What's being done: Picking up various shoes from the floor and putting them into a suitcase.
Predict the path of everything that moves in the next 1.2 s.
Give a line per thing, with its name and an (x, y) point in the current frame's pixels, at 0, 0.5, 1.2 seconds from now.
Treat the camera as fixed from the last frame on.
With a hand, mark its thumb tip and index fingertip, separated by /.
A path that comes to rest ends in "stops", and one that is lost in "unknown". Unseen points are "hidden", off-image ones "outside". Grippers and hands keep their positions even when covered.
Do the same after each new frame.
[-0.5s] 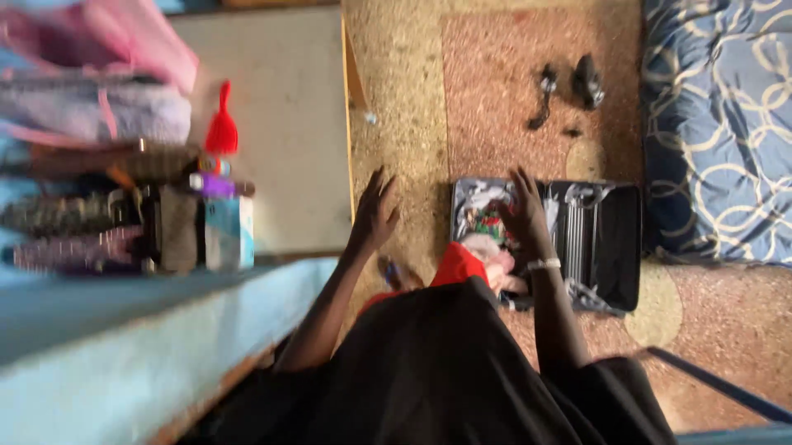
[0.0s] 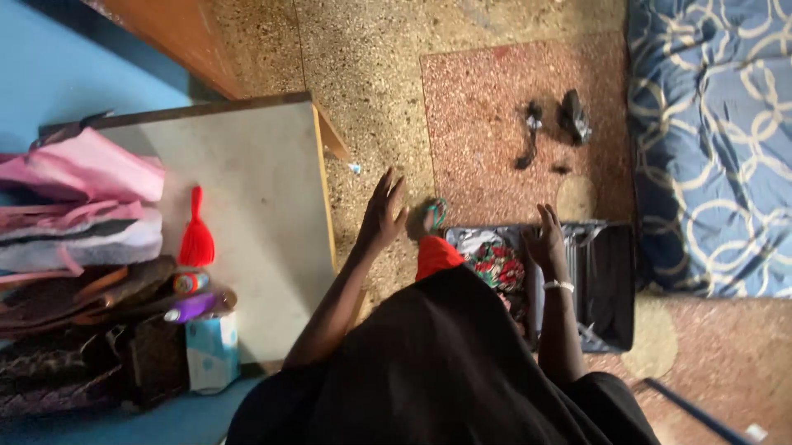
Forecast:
left hand: (405, 208)/(400, 176) (438, 68)/(436, 30) outside
right hand: (522, 226)/(539, 202) (549, 52)/(563, 21) outside

